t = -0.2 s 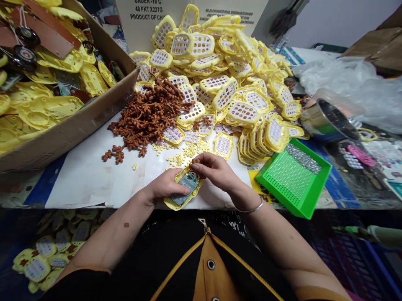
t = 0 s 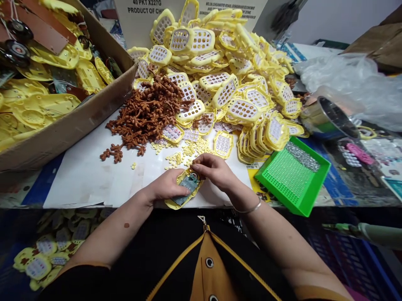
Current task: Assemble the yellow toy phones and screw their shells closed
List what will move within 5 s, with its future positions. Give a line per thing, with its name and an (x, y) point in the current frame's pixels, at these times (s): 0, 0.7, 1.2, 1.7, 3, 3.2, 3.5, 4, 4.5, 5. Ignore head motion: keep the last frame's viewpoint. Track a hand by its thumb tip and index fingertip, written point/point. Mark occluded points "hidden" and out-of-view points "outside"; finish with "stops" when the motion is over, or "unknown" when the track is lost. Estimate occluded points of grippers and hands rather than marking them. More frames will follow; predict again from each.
yellow toy phone back shell: (185, 188) (190, 171) (206, 177) (190, 162) (201, 162) (198, 172) (199, 171) (203, 173) (206, 181) (204, 184)
brown plastic antlers: (197, 171) (197, 145) (218, 148) (192, 132) (207, 140) (196, 148) (196, 151) (203, 153) (222, 181) hidden
yellow keypad front shell: (222, 144) (232, 141) (234, 171) (227, 164) (215, 162) (210, 174) (210, 174) (209, 174) (210, 178) (207, 180)
left hand: (191, 195)/(192, 184) (200, 169)/(199, 163) (216, 176)/(217, 170) (188, 154)/(197, 148) (213, 155)/(203, 143) (210, 159)/(198, 150) (212, 161)/(203, 155) (210, 171)/(204, 163) (208, 186)/(211, 179) (199, 189)/(205, 181)
right hand: (190, 167)/(194, 168) (233, 158)/(223, 155) (250, 175)/(224, 160) (239, 172)/(212, 166) (202, 181)/(194, 167) (199, 183)/(190, 177) (200, 179)/(196, 179) (213, 178)/(208, 172) (213, 183)/(211, 177) (209, 190)/(209, 175)

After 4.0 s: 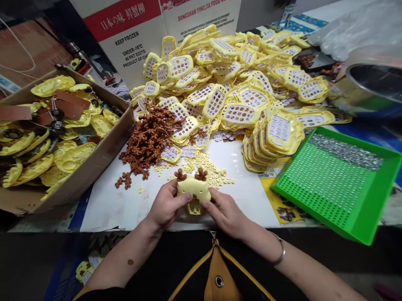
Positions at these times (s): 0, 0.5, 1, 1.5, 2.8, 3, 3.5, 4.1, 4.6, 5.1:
yellow toy phone back shell: (193, 196) (202, 202) (200, 206) (194, 204) (220, 201) (244, 202) (269, 214) (294, 220) (292, 213) (291, 211)
brown plastic antlers: (191, 175) (219, 201) hidden hidden (206, 169) (235, 179) (264, 191) (314, 194) (300, 187) (297, 184)
yellow keypad front shell: (193, 199) (200, 201) (198, 203) (191, 203) (232, 204) (263, 206) (293, 218) (319, 223) (316, 212) (315, 210)
left hand: (196, 195)/(195, 184) (205, 208)/(209, 199) (196, 211)/(204, 202) (190, 210)/(196, 198) (218, 197)/(223, 188) (250, 209)/(246, 193) (279, 219)/(272, 196) (313, 220)/(307, 212) (312, 217)/(303, 205) (307, 213)/(301, 203)
right hand: (204, 201)/(202, 192) (208, 204)/(206, 198) (205, 212)/(202, 197) (204, 207)/(201, 195) (221, 236)/(237, 220) (245, 220)/(251, 208) (278, 204)/(274, 208) outside outside outside

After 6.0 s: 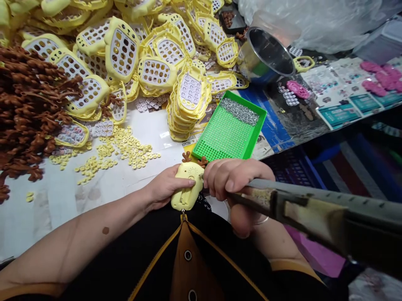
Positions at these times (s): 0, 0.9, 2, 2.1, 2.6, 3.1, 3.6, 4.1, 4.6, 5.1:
yellow toy phone back shell: (187, 186) (189, 186) (186, 191) (185, 190) (181, 192) (183, 184) (184, 178) (174, 168) stops
brown plastic antlers: (195, 159) (197, 160) (196, 164) (195, 163) (188, 161) (187, 156) (182, 150) (160, 144) (165, 144) (165, 144)
yellow keypad front shell: (187, 186) (189, 186) (186, 191) (185, 190) (181, 192) (183, 184) (184, 178) (174, 168) stops
electric screwdriver: (317, 216) outside hidden hidden hidden hidden (388, 155) hidden (322, 244) hidden
left hand: (200, 184)/(200, 173) (202, 184)/(199, 172) (201, 190)/(199, 180) (200, 192)/(199, 181) (194, 192)/(195, 184) (194, 180)/(193, 170) (192, 172)/(190, 163) (178, 159)/(173, 148) (180, 159)/(176, 152) (181, 160)/(176, 148)
right hand: (243, 226)/(233, 197) (300, 164)/(307, 148) (284, 248)/(268, 198) (258, 233)/(250, 191) (202, 216)/(211, 200) (302, 171)/(306, 154) (280, 152)/(280, 143) (305, 228)/(294, 194) (220, 225)/(220, 207) (284, 237)/(275, 204)

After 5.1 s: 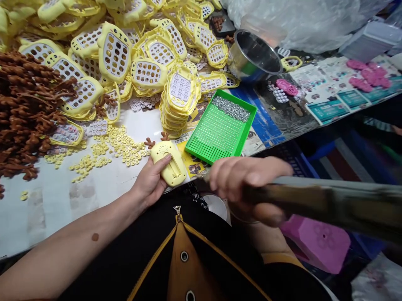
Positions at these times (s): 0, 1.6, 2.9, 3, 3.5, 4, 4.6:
yellow toy phone back shell: (168, 163) (164, 167) (16, 261) (27, 261) outside outside hidden
brown plastic antlers: (157, 140) (156, 142) (76, 183) (83, 195) (38, 202) hidden hidden
yellow keypad front shell: (168, 163) (164, 167) (16, 255) (27, 256) outside outside hidden
electric screwdriver: (317, 201) (243, 218) hidden hidden hidden hidden hidden
left hand: (173, 156)/(168, 145) (170, 153)/(167, 145) (88, 222)/(121, 182) (70, 245)/(99, 193) (13, 243)/(28, 206) outside outside
right hand: (256, 213)/(247, 183) (205, 224)/(199, 194) unknown

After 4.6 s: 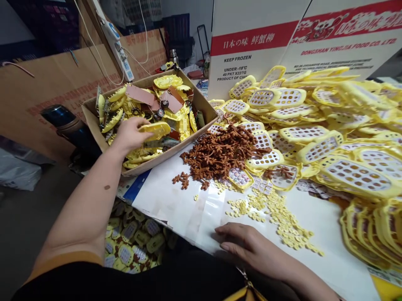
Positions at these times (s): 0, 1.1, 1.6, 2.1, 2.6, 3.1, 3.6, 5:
yellow toy phone back shell: (155, 131) (248, 210) (243, 225) (239, 213) (249, 212) (264, 235) (264, 238) (270, 242)
green and brown circuit board: hidden (295, 236) (299, 262) (279, 255) (263, 249) (275, 262) (288, 275) (295, 275)
small round black speaker: hidden hidden (262, 235) (262, 230) (269, 221) (288, 232) (290, 231) (274, 223)
left hand: (156, 134)/(150, 126) (228, 180)/(252, 199) (234, 199)/(265, 227) (238, 217)/(246, 181) (247, 213)/(253, 182) (261, 241)/(270, 199) (264, 229)/(277, 216) (282, 234)/(272, 218)
right hand: (221, 243)/(213, 234) (300, 233)/(284, 226) (304, 271)/(282, 257) (287, 258)/(262, 247) (269, 231)/(275, 214) (286, 238)/(295, 226) (295, 241)/(289, 230) (293, 252)/(298, 220)

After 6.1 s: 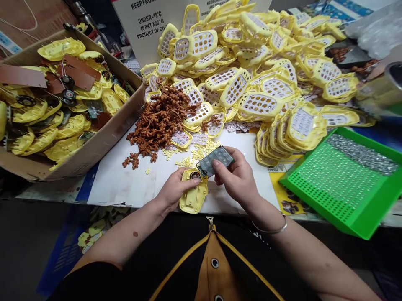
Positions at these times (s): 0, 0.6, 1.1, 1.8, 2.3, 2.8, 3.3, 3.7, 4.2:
green and brown circuit board: (215, 161) (216, 173) (203, 170) (198, 187) (195, 184) (196, 184) (197, 193) stops
left hand: (204, 180)/(198, 174) (204, 187)/(204, 180) (204, 186)/(202, 183) (198, 178)/(199, 173) (197, 177)/(198, 172) (193, 176)/(195, 174) (201, 186)/(201, 183) stops
right hand: (211, 161)/(215, 150) (215, 175)/(223, 169) (202, 165)/(200, 162) (202, 196)/(196, 189) (200, 197)/(192, 189) (193, 201)/(190, 185) (197, 174)/(192, 170) (200, 174)/(198, 177) (203, 176)/(198, 172)

